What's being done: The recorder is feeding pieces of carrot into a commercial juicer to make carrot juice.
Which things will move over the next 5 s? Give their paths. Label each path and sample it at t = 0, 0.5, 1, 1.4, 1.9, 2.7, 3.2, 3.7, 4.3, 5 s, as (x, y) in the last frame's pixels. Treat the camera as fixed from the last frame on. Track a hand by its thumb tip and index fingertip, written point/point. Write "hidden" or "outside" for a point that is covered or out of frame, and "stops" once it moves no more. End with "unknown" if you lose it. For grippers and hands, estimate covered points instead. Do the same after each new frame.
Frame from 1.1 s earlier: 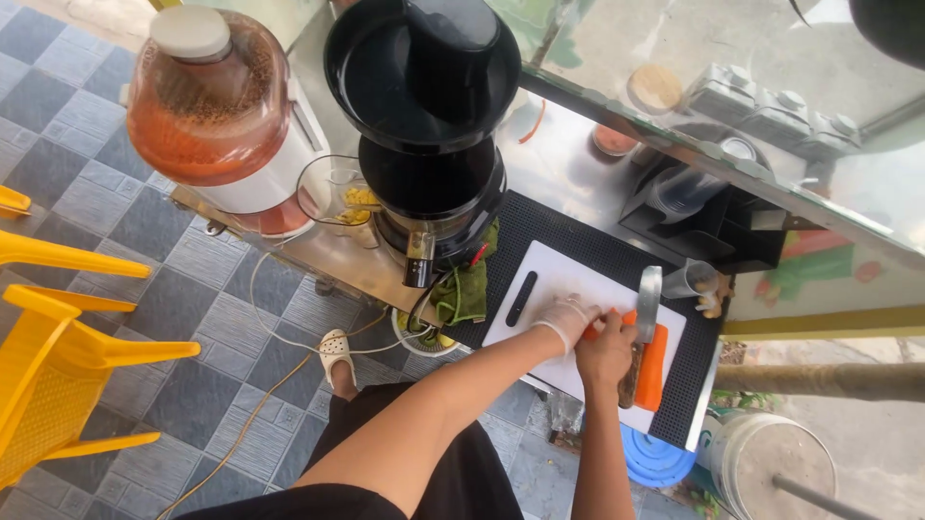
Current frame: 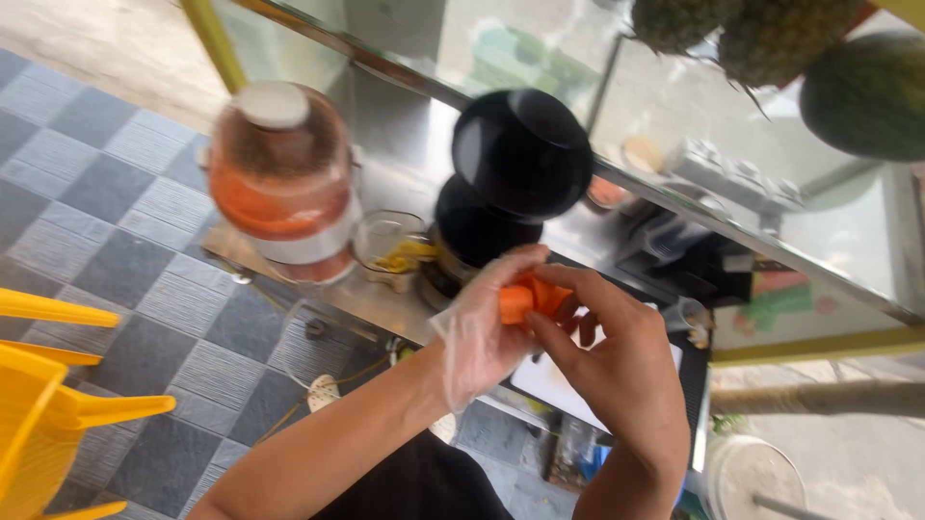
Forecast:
handful of carrot pieces: (530, 300) (242, 169) (249, 108) (261, 114) (233, 140) (212, 133) (210, 125) (272, 108) hidden hidden
white juicer pusher: (272, 108) (272, 108) outside (227, 33) (219, 80) (240, 124) (228, 91) (241, 27) (229, 58) (233, 113)
left hand: (529, 253)/(542, 252) (226, 128)/(237, 133) (264, 93)/(263, 82) (276, 118)/(279, 110) (226, 103)/(232, 100) (188, 100)/(211, 106) (192, 95)/(201, 89) (282, 111)/(275, 94) (250, 125)/(252, 77) (217, 98)/(246, 83)
right hand: (536, 319)/(539, 269) (255, 109)/(272, 73) outside (210, 30)/outside (204, 80)/(217, 27) (224, 145)/(227, 101) (213, 110)/(215, 59) (218, 29)/outside (210, 54)/(239, 6) (214, 133)/(219, 86)

